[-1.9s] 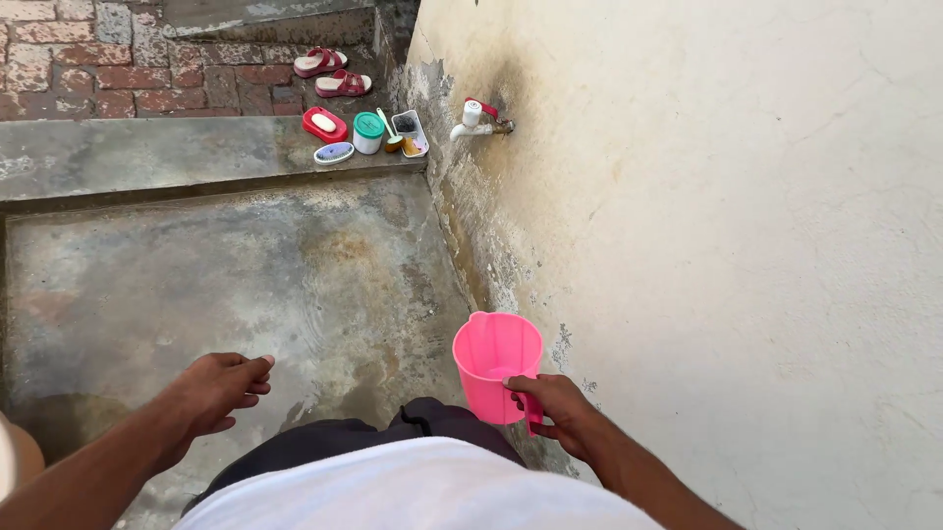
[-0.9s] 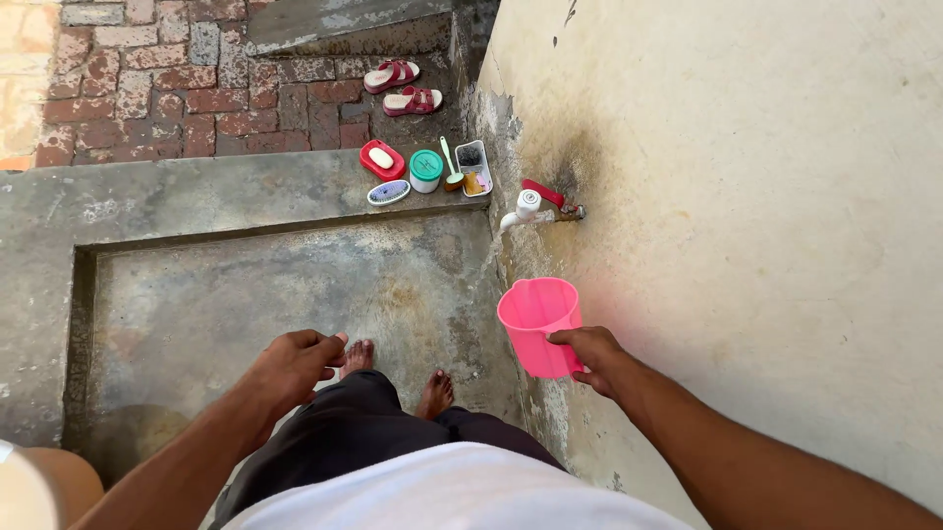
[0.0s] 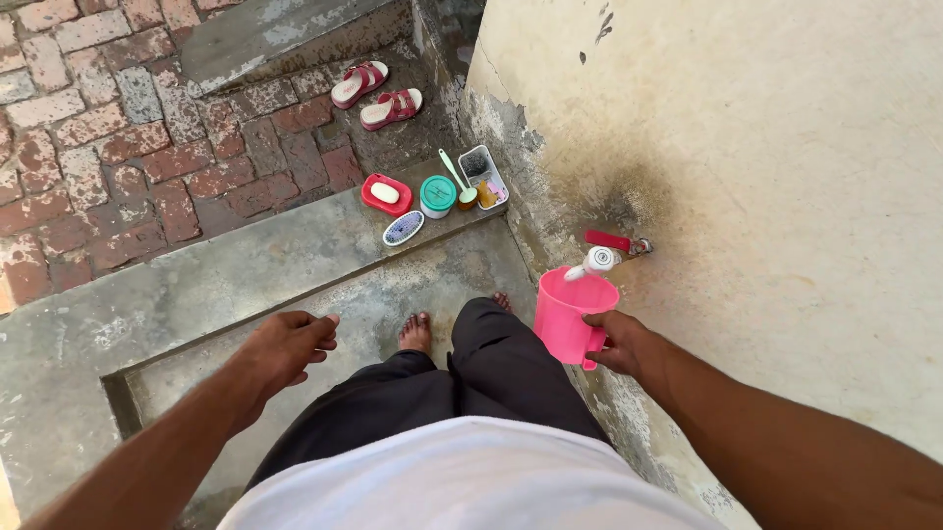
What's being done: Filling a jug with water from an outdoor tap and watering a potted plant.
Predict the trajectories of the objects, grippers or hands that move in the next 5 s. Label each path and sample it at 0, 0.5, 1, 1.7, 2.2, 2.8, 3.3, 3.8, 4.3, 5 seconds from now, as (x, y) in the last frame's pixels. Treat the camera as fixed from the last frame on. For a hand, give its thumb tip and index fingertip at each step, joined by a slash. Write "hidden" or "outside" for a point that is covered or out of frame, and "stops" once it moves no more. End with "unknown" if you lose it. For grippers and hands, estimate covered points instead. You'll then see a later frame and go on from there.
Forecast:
pink plastic jug: (573, 314) (582, 315) (571, 303) (569, 295) (572, 303) (587, 309) (592, 308) (589, 296) stops
left hand: (335, 315)/(335, 335) (333, 306)/(331, 330) (337, 301)/(335, 323) (341, 284)/(337, 307) (340, 284)/(336, 308) (338, 297)/(337, 320) (341, 305)/(338, 326) (343, 305)/(338, 326) (343, 313)/(340, 334) (339, 328)/(337, 348)
right hand: (587, 317)/(589, 320) (595, 317)/(597, 322) (593, 298)/(585, 313) (590, 290)/(583, 305) (595, 305)/(586, 319) (608, 313)/(594, 319) (605, 316)/(595, 322) (601, 299)/(586, 306) stops

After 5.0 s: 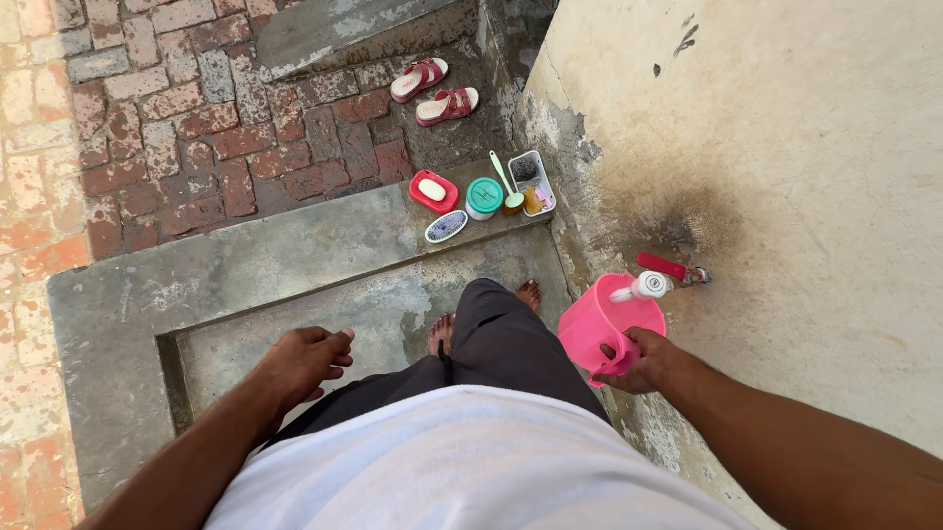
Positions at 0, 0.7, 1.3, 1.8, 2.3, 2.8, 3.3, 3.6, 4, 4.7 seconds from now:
pink plastic jug: (610, 324) (610, 327) (603, 320) (594, 371) (561, 421) (540, 501) (540, 528) outside outside (427, 515)
red tap lever: (662, 265) (662, 265) (662, 265) (662, 265) (662, 265) (662, 265) (662, 265) (662, 265) (581, 304) (523, 236)
left hand: (347, 331)/(345, 350) (357, 332)/(354, 350) (357, 313)/(352, 334) (362, 308)/(356, 330) (408, 287)/(395, 302) (501, 253)/(475, 268) (514, 224)/(486, 250) (531, 213)/(505, 242) (529, 224)/(509, 250) (485, 208)/(489, 215)
right hand: (627, 332)/(610, 338) (624, 330)/(611, 337) (615, 328)/(604, 334) (606, 386)/(595, 390) (562, 456)/(551, 456) outside outside outside outside (398, 527)/(394, 517)

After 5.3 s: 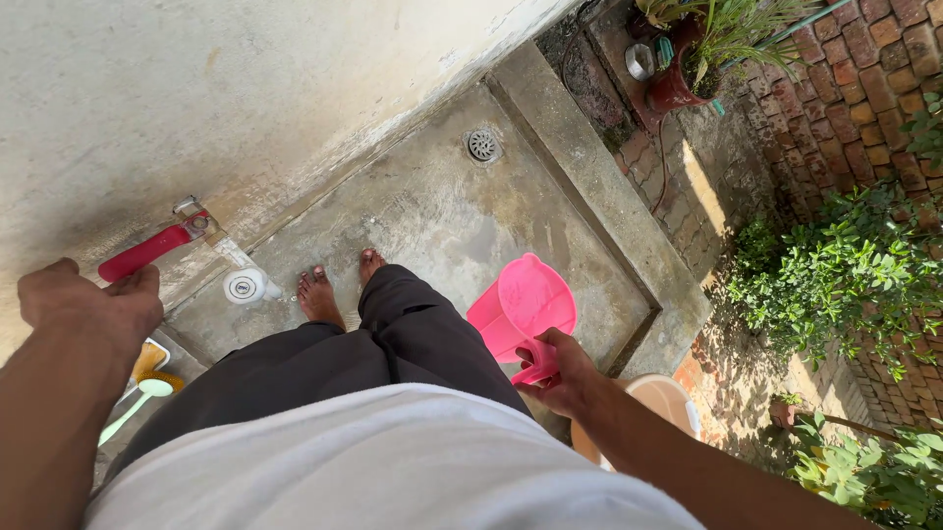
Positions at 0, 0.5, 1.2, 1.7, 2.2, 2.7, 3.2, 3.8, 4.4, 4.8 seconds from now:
pink plastic jug: (523, 309) (544, 320) (594, 357) (621, 346) (619, 347) (655, 303) (707, 242) (794, 165) (805, 131) (821, 95)
red tap lever: (144, 252) (200, 237) hidden hidden hidden hidden hidden hidden hidden hidden
left hand: (68, 295)/(91, 288) (165, 226)/(191, 237) (420, 209)/(416, 232) (517, 162)/(508, 181) (575, 137)/(565, 151) (670, 73)/(659, 84) (689, 66)/(682, 76) (737, 43)/(725, 56) stops
right hand: (537, 339)/(530, 343) (556, 348)/(544, 353) (605, 387)/(591, 388) (627, 374)/(614, 375) (623, 370)/(606, 369) (646, 326)/(628, 322) (710, 263)/(699, 268) (803, 179)/(792, 184) (820, 140)/(806, 147) (831, 95)/(818, 105)

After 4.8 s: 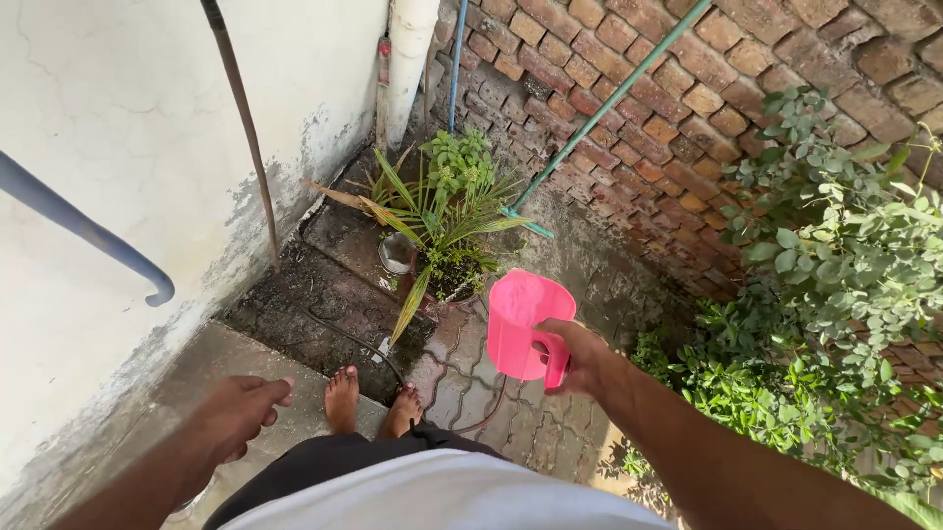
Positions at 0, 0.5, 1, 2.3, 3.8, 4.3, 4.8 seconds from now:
pink plastic jug: (529, 324) (535, 298) (541, 295) (553, 296) (547, 310) (545, 288) (598, 136)
left hand: (286, 383)/(282, 406) (303, 407)/(302, 431) (311, 401)/(309, 427) (309, 395)/(306, 420) (315, 393)/(311, 417) (309, 392)/(305, 418) (302, 420)/(300, 447)
right hand: (539, 327)/(535, 334) (543, 308)/(549, 306) (547, 303)/(552, 306) (560, 292)/(563, 298) (557, 303)/(557, 305) (560, 269)/(561, 272) (609, 92)/(627, 102)

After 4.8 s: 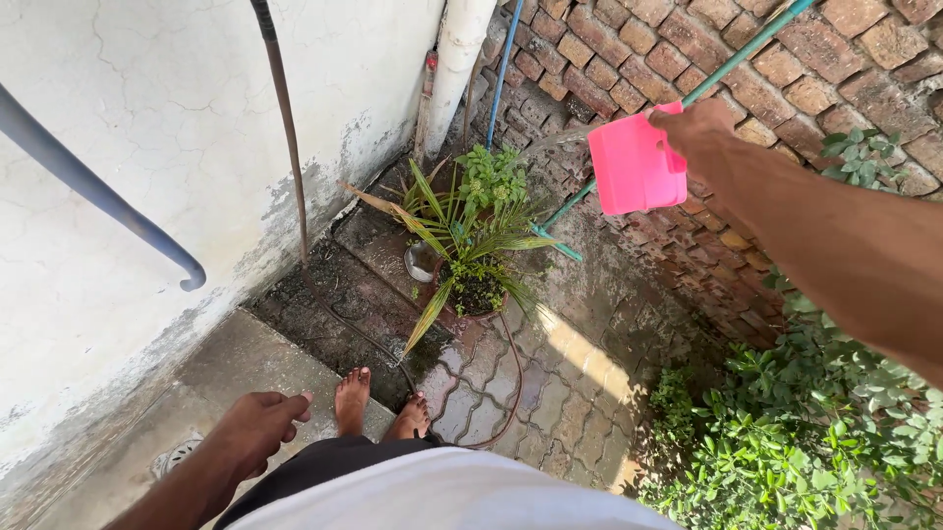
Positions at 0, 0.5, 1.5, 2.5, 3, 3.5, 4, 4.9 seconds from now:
pink plastic jug: (637, 162) (608, 207) (535, 246) (539, 414) (566, 290) (518, 458) (537, 417) (535, 479)
left hand: (307, 397)/(301, 423) (314, 385)/(308, 409) (298, 399)/(293, 425) (320, 376)/(311, 402) (315, 379)/(307, 406) (339, 356)/(330, 376) (386, 352)/(367, 373) (470, 305)/(448, 310)
right hand: (653, 118)/(671, 131) (638, 185)/(642, 194) (528, 211)/(549, 220) (543, 373)/(545, 379) (581, 257)/(581, 266) (541, 439)/(540, 442) (558, 421)/(551, 425) (556, 515)/(550, 500)

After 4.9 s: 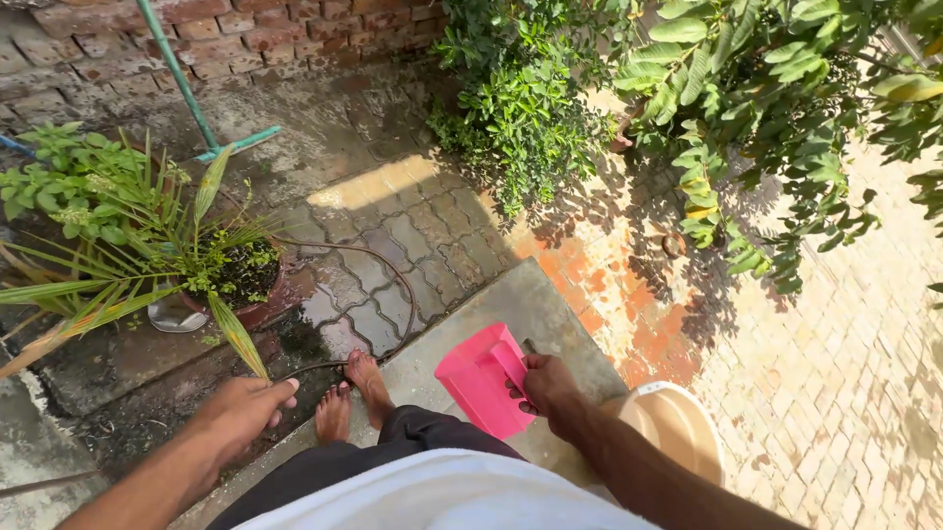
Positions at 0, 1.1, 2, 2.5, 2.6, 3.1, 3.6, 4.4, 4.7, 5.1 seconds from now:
pink plastic jug: (488, 380) (554, 375) outside outside outside outside outside outside outside outside
left hand: (292, 384)/(287, 408) (411, 282)/(394, 300) (645, 345)/(616, 337) (772, 527)/(739, 495) outside outside outside outside outside outside
right hand: (522, 376)/(509, 377) (581, 397)/(569, 388) outside outside outside outside outside outside outside outside

